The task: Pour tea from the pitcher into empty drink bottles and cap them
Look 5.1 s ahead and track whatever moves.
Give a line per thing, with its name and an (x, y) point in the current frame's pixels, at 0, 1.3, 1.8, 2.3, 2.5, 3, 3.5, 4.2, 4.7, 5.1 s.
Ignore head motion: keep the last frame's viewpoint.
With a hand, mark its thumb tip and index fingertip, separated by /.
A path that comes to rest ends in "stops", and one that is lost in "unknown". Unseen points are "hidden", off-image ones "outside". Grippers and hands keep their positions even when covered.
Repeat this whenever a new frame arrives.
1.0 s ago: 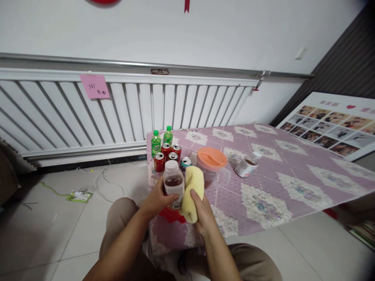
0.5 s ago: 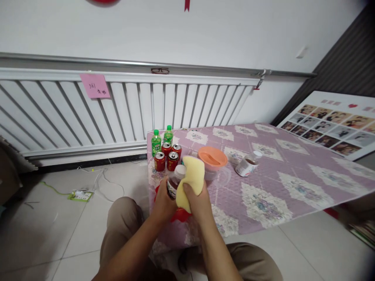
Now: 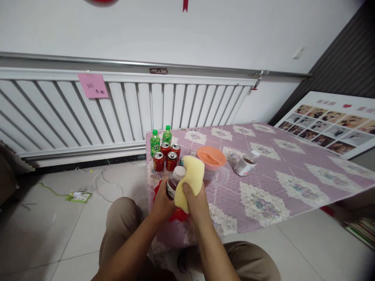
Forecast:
white-capped tea bottle: (175, 184) (172, 182) (173, 185) (166, 174) (166, 179) (174, 187) (176, 191) (178, 194) (246, 211) (271, 189)
yellow cloth: (190, 182) (197, 188) (191, 182) (194, 199) (212, 203) (215, 212) (218, 211) stops
left hand: (185, 195)/(175, 177) (181, 192)/(171, 173) (185, 197)/(173, 176) (174, 180)/(162, 167) (174, 184)/(164, 172) (179, 195)/(172, 180) (180, 202)/(174, 180) unknown
right hand: (183, 182)/(190, 173) (196, 184)/(195, 179) (186, 180)/(188, 174) (191, 196)/(194, 190) (208, 202)/(214, 193) (200, 215)/(203, 200) (192, 194)/(193, 182) (177, 190)/(178, 182) (250, 195)/(250, 191) (276, 178)/(280, 180)

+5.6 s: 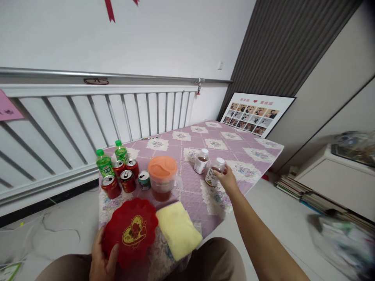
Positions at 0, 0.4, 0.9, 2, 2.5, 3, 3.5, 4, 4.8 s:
white-capped tea bottle: (214, 173) (213, 171) (211, 168) (208, 168) stops
green plastic bottle: (105, 165) (105, 165) (105, 165) (105, 165) (105, 163) (105, 163) (117, 196) (130, 216) (131, 214)
green bottle cap: (100, 152) (100, 152) (100, 152) (100, 152) (100, 150) (99, 150) (105, 175) (124, 202) (123, 203)
right hand: (213, 171)/(219, 166) (210, 181)/(212, 178) (208, 179)/(211, 175) (158, 217)/(156, 215) unknown

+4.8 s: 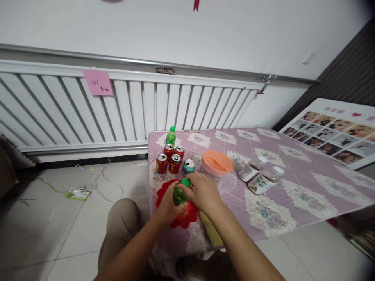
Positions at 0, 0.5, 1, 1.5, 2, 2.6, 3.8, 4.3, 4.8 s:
green bottle cap: (186, 183) (186, 182) (205, 176) (222, 208) (214, 208) stops
pitcher with orange lid: (215, 169) (215, 169) (215, 169) (215, 169) (215, 169) (215, 169) (225, 177) hidden hidden
right hand: (180, 184)/(187, 185) (184, 186)/(180, 172) (202, 179)/(199, 171) (220, 209)/(220, 206) (214, 212)/(216, 213) (238, 185)/(236, 182) (256, 163)/(261, 178) unknown

